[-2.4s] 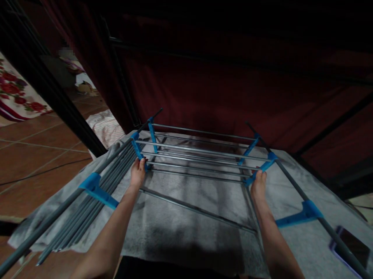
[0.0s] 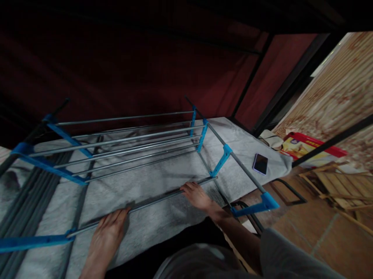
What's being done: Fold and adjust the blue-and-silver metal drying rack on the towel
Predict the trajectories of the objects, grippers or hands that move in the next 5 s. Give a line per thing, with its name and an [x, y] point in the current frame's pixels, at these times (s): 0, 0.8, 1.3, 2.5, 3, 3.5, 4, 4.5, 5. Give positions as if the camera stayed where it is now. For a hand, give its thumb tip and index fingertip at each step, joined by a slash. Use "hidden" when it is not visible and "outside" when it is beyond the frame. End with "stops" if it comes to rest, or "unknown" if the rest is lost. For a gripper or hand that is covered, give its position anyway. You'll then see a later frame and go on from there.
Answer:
blue-and-silver metal rack: [163, 170] [163, 170] [163, 170] [163, 173] [163, 171] [158, 172] [152, 174] [145, 174] [143, 178]
left hand: [120, 221]/[130, 209] [123, 230]/[126, 220] [125, 226]/[128, 216] [127, 222]/[130, 215] [125, 221]/[130, 213] [126, 219]/[131, 211] [127, 223]/[134, 211] [70, 257]/[62, 249] [71, 252]/[77, 242]
right hand: [183, 194]/[180, 192] [178, 198]/[176, 196] [179, 196]/[177, 194] [216, 183]/[216, 175] [212, 182]/[212, 176] unknown

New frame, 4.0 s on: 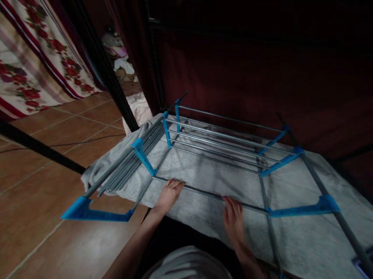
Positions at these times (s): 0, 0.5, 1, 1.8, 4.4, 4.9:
left hand: [180, 189]/[187, 185] [151, 183]/[151, 176] [152, 181]/[155, 177] [152, 179]/[155, 178] unknown
right hand: [227, 210]/[223, 199] [196, 195]/[191, 188] [160, 182]/[156, 180] [159, 179]/[155, 179] [272, 228]/[269, 222] [273, 226]/[269, 219]

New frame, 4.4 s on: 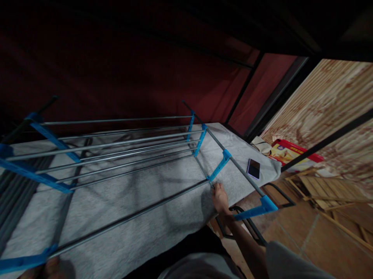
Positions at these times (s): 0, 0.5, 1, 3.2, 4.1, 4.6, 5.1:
right hand: [216, 190]/[213, 188] [216, 189]/[212, 186] [213, 190]/[211, 188] [198, 168]/[197, 162] [213, 188]/[210, 180] stops

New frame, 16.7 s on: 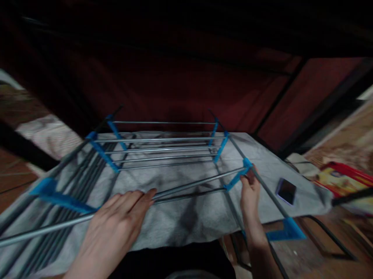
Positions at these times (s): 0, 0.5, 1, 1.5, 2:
blue-and-silver metal rack: [172, 172] [169, 173] [183, 170] [183, 169] [174, 171]
gray metal rod: [153, 198] [153, 176] [170, 172] [169, 174] [162, 176]
left hand: [140, 210]/[157, 195] [161, 180]/[165, 173] [162, 176]/[166, 169] [162, 177]/[166, 171] [166, 178]/[169, 174]

